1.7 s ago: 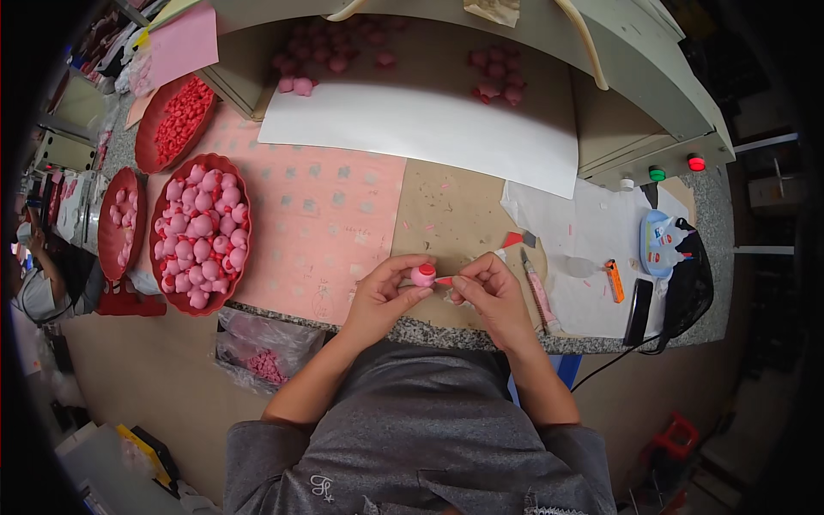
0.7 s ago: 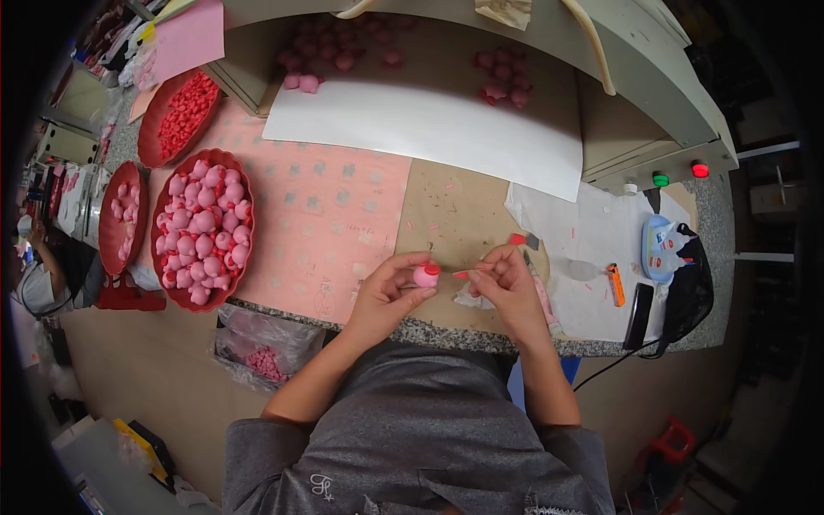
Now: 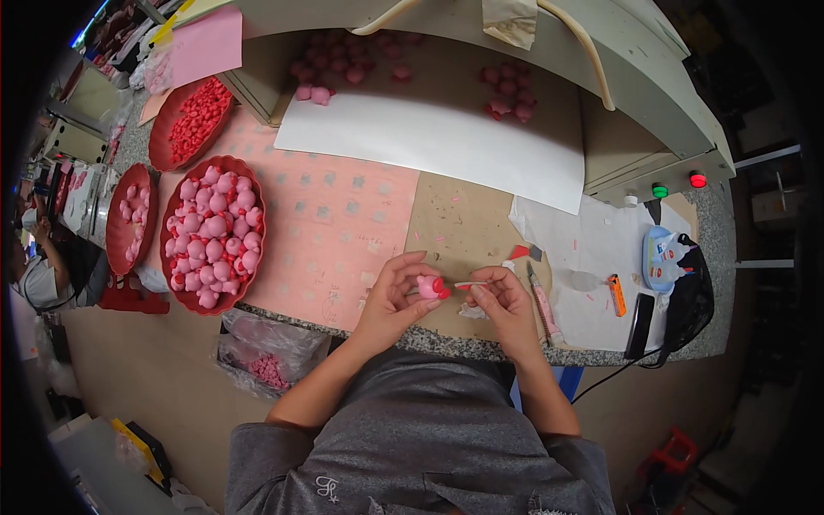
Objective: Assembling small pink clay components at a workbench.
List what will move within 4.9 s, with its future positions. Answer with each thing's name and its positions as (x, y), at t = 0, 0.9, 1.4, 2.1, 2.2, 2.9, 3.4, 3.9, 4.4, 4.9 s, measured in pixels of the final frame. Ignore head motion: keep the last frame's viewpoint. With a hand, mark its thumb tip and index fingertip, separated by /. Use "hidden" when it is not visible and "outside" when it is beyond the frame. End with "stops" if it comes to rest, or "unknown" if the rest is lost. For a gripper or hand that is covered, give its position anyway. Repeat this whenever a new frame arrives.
small pink clay figure with red part: (431, 287) (431, 286) (436, 285) (438, 295) (438, 296) (445, 294) stops
left hand: (435, 303)/(428, 260) (431, 301)/(435, 272) (431, 304)/(436, 271) (437, 311)/(439, 281) (438, 311)/(440, 282) (437, 314)/(441, 274) (431, 317)/(436, 277) (431, 316)/(436, 271) (434, 314)/(431, 270) (436, 320)/(443, 276)
right hand: (477, 290)/(475, 281) (481, 291)/(477, 283) (461, 298)/(463, 276) (454, 306)/(458, 282) (455, 305)/(458, 281) (445, 310)/(451, 280) (444, 314)/(449, 272) (443, 311)/(449, 275) (441, 312)/(447, 277) (447, 316)/(452, 276)

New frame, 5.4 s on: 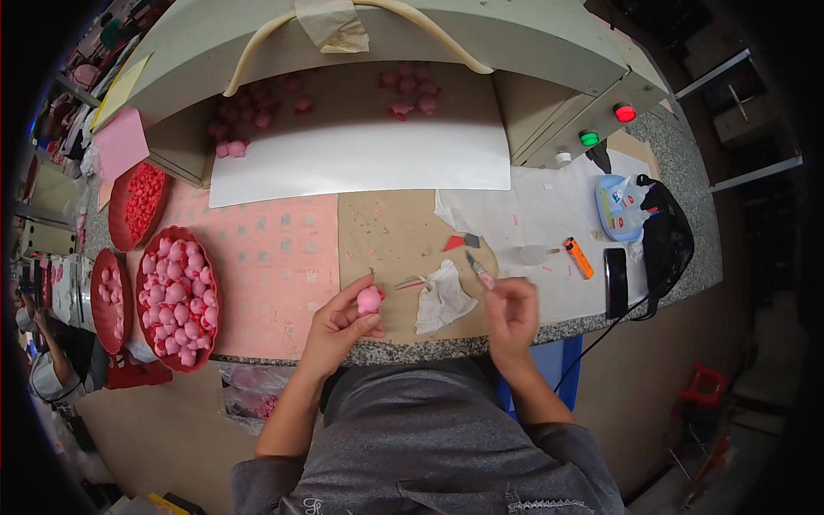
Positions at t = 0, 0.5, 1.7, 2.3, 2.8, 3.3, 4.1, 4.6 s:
small pink clay figure with red part: (369, 300) (391, 308) (365, 281) stops
translucent squeeze bottle: (532, 255) (532, 255) (440, 295) (426, 303) (425, 304) (423, 304) (421, 313) (421, 314)
left hand: (374, 315)/(371, 279) (392, 326)/(392, 289) (375, 295)/(362, 267) stops
right hand: (483, 299)/(500, 277) (524, 267)/(537, 246) (429, 305)/(438, 284) (416, 314)/(429, 289) (414, 316)/(428, 291) (411, 316)/(427, 291) (407, 327)/(424, 301) (406, 327)/(423, 301)

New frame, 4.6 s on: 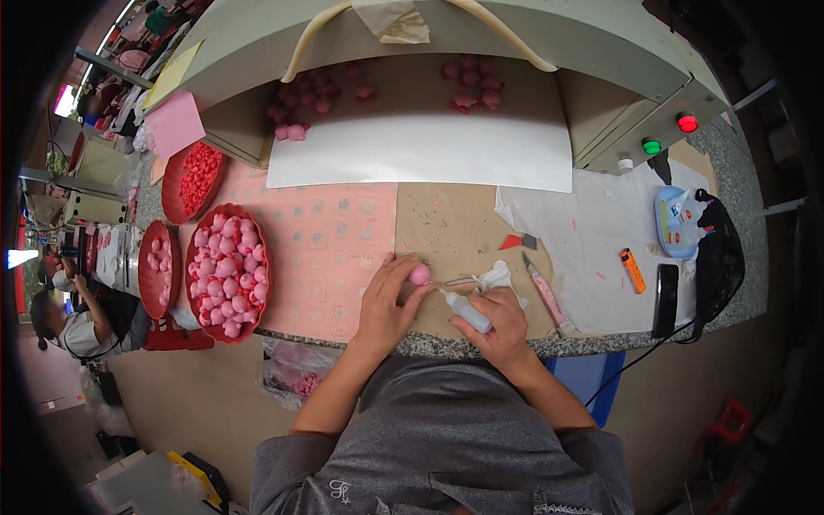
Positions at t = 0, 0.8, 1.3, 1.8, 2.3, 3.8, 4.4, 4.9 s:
small pink clay figure with red part: (419, 273) (416, 270) (417, 279) (425, 283) (428, 296) (422, 285) (427, 287) (430, 289)
translucent squeeze bottle: (469, 312) (595, 261) stops
crumpled white tissue: (496, 277) (496, 277) (496, 277) (487, 276) (438, 276) (438, 278) (443, 272) (446, 269)
right hand: (452, 322)/(472, 298) (590, 268)/(605, 260) (541, 302)/(549, 287) (492, 281)/(505, 279) (434, 280)/(439, 274) (433, 286)/(431, 269) (436, 271)/(435, 251) (436, 268)/(434, 250)

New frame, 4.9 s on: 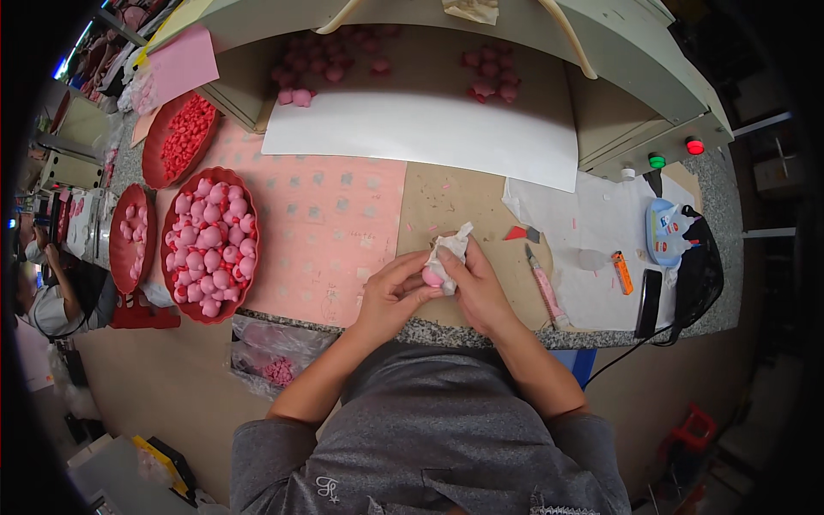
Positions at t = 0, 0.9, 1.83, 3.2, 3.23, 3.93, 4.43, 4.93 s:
small pink clay figure with red part: (433, 276) hidden (422, 269) (411, 273) (408, 272) (412, 267) stops
crumpled white tissue: (449, 256) (440, 264) (487, 254) (491, 267) (492, 267) (446, 270) (512, 273) (520, 262)
left hand: (434, 288)/(432, 253) (429, 288)/(428, 253) (428, 286)/(419, 253) (424, 290)/(413, 255) (424, 288)/(413, 254) (423, 286)/(413, 267) (424, 279)/(411, 249) (424, 278)/(410, 248)
right hand: (442, 254)/(439, 236) (431, 273)/(435, 246) (478, 246)/(476, 225) (472, 256)/(462, 251) (474, 255)/(464, 250) (431, 268)/(433, 254) (509, 275)/(518, 248) (513, 272)/(514, 266)

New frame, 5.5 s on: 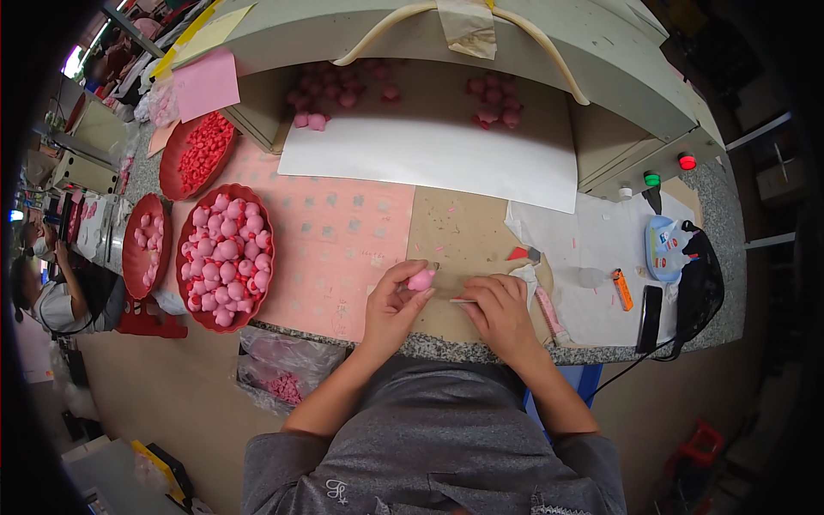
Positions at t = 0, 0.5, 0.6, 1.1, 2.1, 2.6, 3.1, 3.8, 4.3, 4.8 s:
small pink clay figure with red part: (421, 279) (427, 284) stops
long folded red and grey sandpaper piece: (463, 300) (466, 284) (465, 280) (441, 286) stops
left hand: (429, 295)/(420, 265) (432, 299)/(429, 267) (434, 300)/(431, 266) stops
right hand: (469, 308)/(465, 291) (468, 292)/(460, 277) (464, 287)/(456, 273) (456, 283)/(459, 271) (456, 284)/(466, 271) stops

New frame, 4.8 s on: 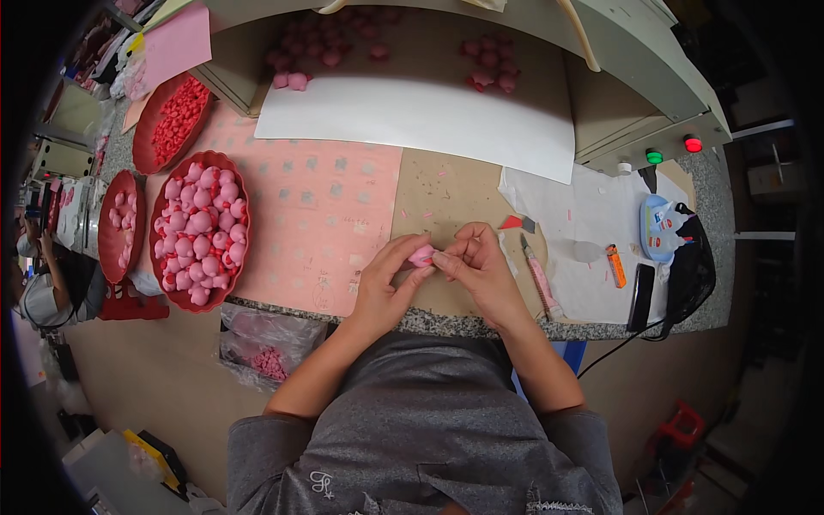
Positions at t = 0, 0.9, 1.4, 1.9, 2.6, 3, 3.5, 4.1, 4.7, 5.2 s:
long folded red and grey sandpaper piece: (436, 255) (434, 257) (433, 258) (428, 261) (492, 252) stops
small grey and red sandpaper square: (528, 224) (528, 224) (528, 224) (528, 224) (528, 224) (528, 224) (528, 224) (528, 222) (440, 252) (417, 253)
left hand: (429, 269)/(425, 237) (428, 268)/(425, 238) (430, 270)/(427, 240) (429, 269)/(426, 240) (422, 268)/(422, 237) (424, 273)/(420, 240) (419, 271)/(416, 241) (418, 270)/(418, 237) (391, 254)/(417, 234) (396, 253)/(418, 234)
right hand: (446, 252)/(459, 236) (445, 256)/(444, 247) (445, 256)/(458, 231) (442, 259)/(457, 231) (504, 249)/(502, 244) (440, 257)/(444, 241) (425, 254)/(424, 245) (539, 227)/(540, 215) (447, 258)/(442, 242) (422, 260)/(421, 253)

